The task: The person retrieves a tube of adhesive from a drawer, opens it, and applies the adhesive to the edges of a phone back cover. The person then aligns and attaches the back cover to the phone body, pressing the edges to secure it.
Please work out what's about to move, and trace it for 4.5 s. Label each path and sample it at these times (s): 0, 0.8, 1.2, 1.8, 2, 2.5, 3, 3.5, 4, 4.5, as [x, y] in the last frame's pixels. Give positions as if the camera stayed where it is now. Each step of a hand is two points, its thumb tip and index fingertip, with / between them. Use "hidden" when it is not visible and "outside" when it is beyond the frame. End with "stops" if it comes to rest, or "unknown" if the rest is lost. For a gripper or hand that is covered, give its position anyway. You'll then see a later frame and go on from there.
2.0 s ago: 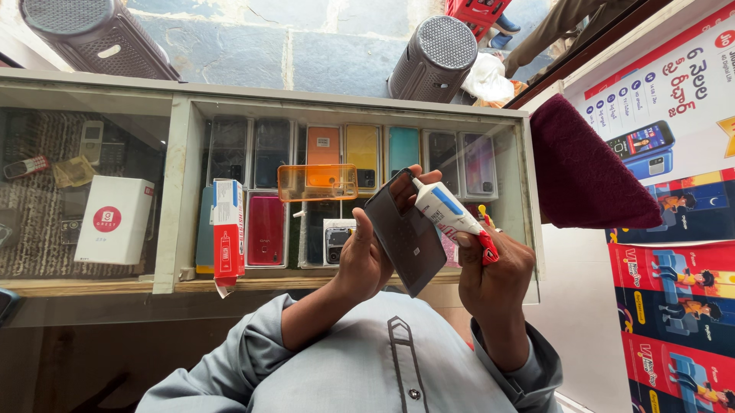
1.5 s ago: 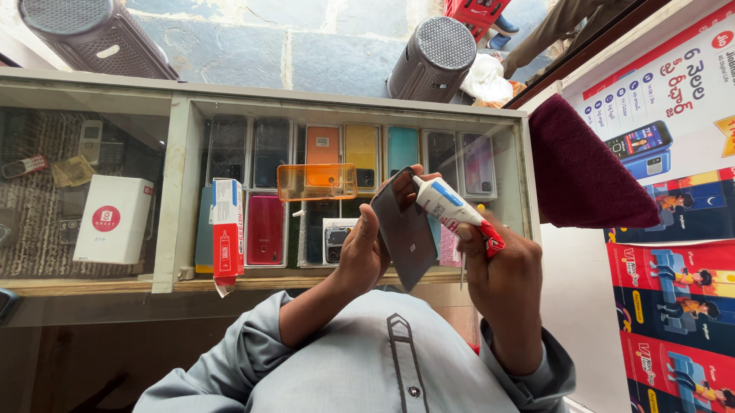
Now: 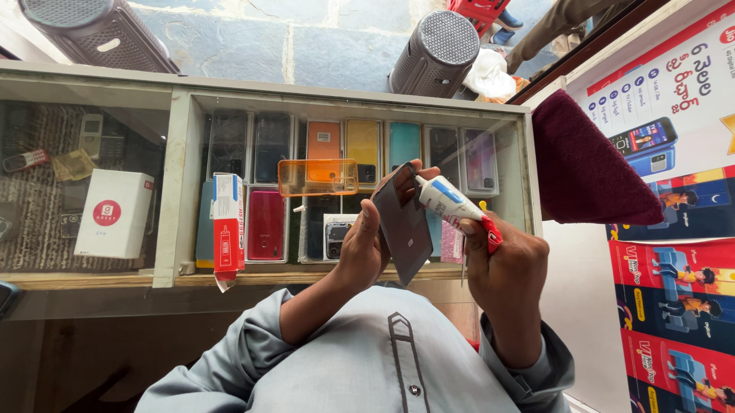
dark phone back cover: [402, 225] [400, 223] [401, 227] [399, 225] [398, 226] [397, 224] [396, 223] [395, 220] [391, 218] [387, 217]
white and red adhesive tube: [457, 209] [455, 208] [456, 209] [457, 214] [456, 213] [455, 216] [454, 217] [453, 220] [450, 221] [447, 224]
left hand: [363, 202]/[413, 167] [366, 198]/[415, 168] [371, 201]/[419, 172] [362, 196]/[415, 168] [361, 197]/[414, 168] [358, 195]/[414, 166] [357, 195]/[412, 164] [350, 193]/[406, 161] [345, 191]/[399, 158] [339, 189]/[392, 155]
right hand: [461, 217]/[465, 227] [458, 214]/[468, 180] [460, 215]/[461, 186] [466, 214]/[464, 192] [464, 215]/[462, 192] [466, 217]/[461, 194] [465, 218]/[461, 195] [464, 221]/[460, 198] [460, 224]/[460, 202] [457, 226]/[457, 204]

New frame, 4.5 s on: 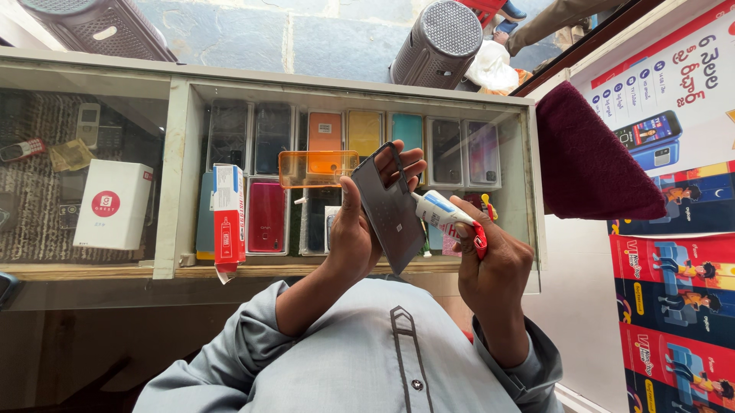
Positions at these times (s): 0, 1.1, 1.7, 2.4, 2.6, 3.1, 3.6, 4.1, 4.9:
dark phone back cover: [388, 209] [378, 202] [371, 199] [364, 196] [361, 194] [356, 192] [351, 189] [346, 187] [355, 196]
white and red adhesive tube: [449, 217] [444, 221] [442, 223] [440, 225] [440, 225] [437, 227] [435, 229] [434, 230] [489, 236]
left hand: [340, 181]/[394, 147] [324, 175]/[381, 137] [313, 173]/[371, 133] [304, 169]/[361, 131] [300, 168]/[358, 129] [294, 168]/[350, 126] [289, 167]/[345, 124] [283, 167]/[337, 124] [290, 164]/[358, 129]
right hand: [459, 219]/[460, 197] [456, 224]/[455, 201] [453, 225]/[451, 205] [453, 226]/[448, 207] [452, 226]/[448, 208] [449, 229]/[446, 211] [446, 230]/[444, 212] [445, 232]/[442, 214] [516, 243]/[477, 218]

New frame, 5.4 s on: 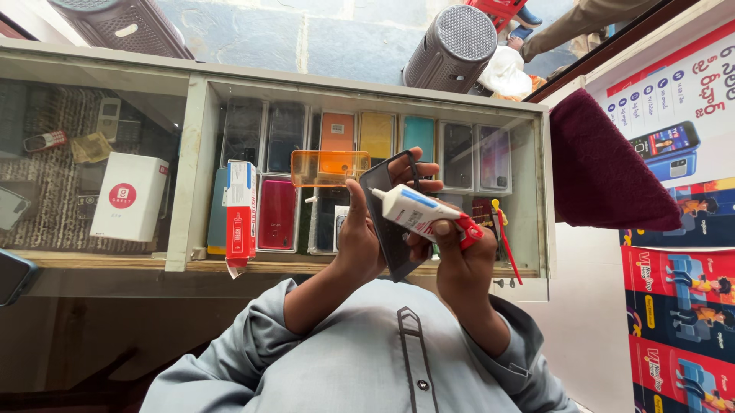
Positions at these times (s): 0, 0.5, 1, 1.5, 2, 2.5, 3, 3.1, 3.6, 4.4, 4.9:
dark phone back cover: [396, 218] [398, 219] [399, 219] [395, 218] [392, 216] [387, 210] [381, 205] [381, 205] [377, 202] [370, 197] [365, 193]
white and red adhesive tube: [426, 216] [424, 213] [422, 218] [420, 222] [419, 224] [414, 225] [411, 227] [411, 227] [409, 230] [406, 234] [404, 236]
left hand: [344, 181]/[414, 155] [349, 185]/[419, 158] [351, 186]/[421, 159] [347, 184]/[419, 157] [343, 183]/[416, 155] [335, 180]/[406, 149] [327, 177]/[397, 143] [326, 177]/[397, 142] [320, 176]/[393, 139] [310, 172]/[383, 133] [303, 170]/[374, 129]
right hand: [441, 222]/[421, 207] [436, 219]/[419, 204] [435, 221]/[420, 205] [435, 224]/[423, 206] [434, 228]/[422, 213] [429, 228]/[418, 210] [424, 229]/[412, 212] [423, 229]/[411, 212] [421, 230]/[411, 215] [418, 235]/[407, 219] [416, 236]/[404, 220]

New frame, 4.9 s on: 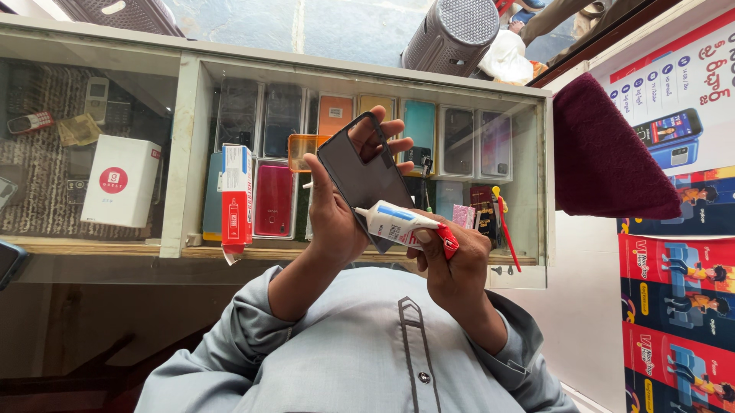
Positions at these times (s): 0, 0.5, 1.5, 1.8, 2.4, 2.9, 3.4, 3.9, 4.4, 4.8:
dark phone back cover: [366, 181] [362, 178] [349, 173] [344, 173] [335, 171] [327, 166] [319, 163] [314, 158] [306, 155] [304, 152]
white and red adhesive tube: [405, 226] [403, 228] [398, 231] [396, 232] stops
left hand: [301, 157]/[376, 114] [295, 155]/[368, 109] [279, 153]/[351, 103] [271, 152]/[345, 102] [256, 159]/[331, 103] [247, 155]/[323, 101] [237, 153]/[310, 96] [230, 151]/[303, 93] [220, 150]/[290, 90] [217, 149]/[287, 87]
right hand: [419, 227]/[406, 209] [417, 228]/[405, 210] [412, 232]/[400, 215] [409, 232]/[399, 217] [408, 235]/[396, 220] stops

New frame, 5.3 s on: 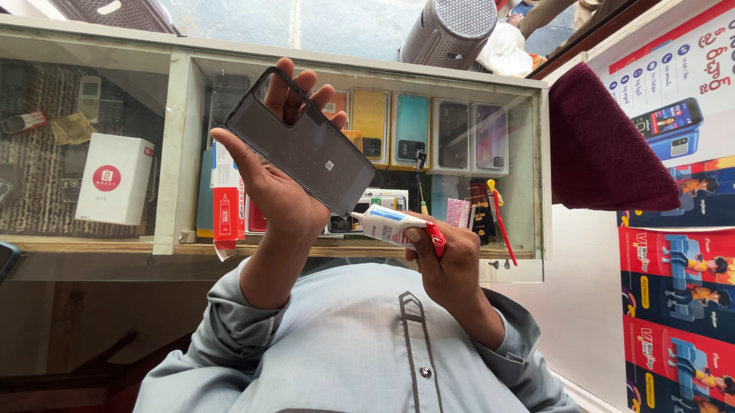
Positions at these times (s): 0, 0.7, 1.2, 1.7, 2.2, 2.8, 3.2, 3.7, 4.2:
white and red adhesive tube: [397, 227] [400, 222] [403, 218] [406, 215] [410, 211] [413, 208] stops
right hand: [410, 227]/[400, 215] [410, 224]/[403, 207] [413, 220]/[406, 204] [418, 216]/[410, 201] [421, 211]/[413, 199] [423, 209]/[415, 198] [426, 207]/[419, 194] stops

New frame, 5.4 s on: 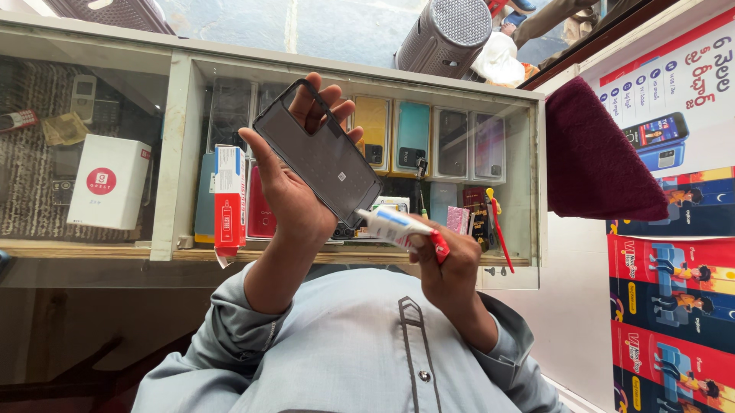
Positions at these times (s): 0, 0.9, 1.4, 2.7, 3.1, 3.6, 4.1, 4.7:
dark phone back cover: hidden [327, 158] [376, 198] [391, 211] [388, 208] [385, 201] stops
white and red adhesive tube: [403, 229] [413, 218] [442, 199] [432, 197] [429, 201] [427, 207] [428, 209] [439, 202]
right hand: [413, 234]/[406, 213] [424, 220]/[420, 204] [454, 206]/[442, 189] [441, 201]/[436, 181] [437, 206]/[433, 187] [434, 212]/[432, 189] [435, 215]/[432, 192] [446, 206]/[441, 187]

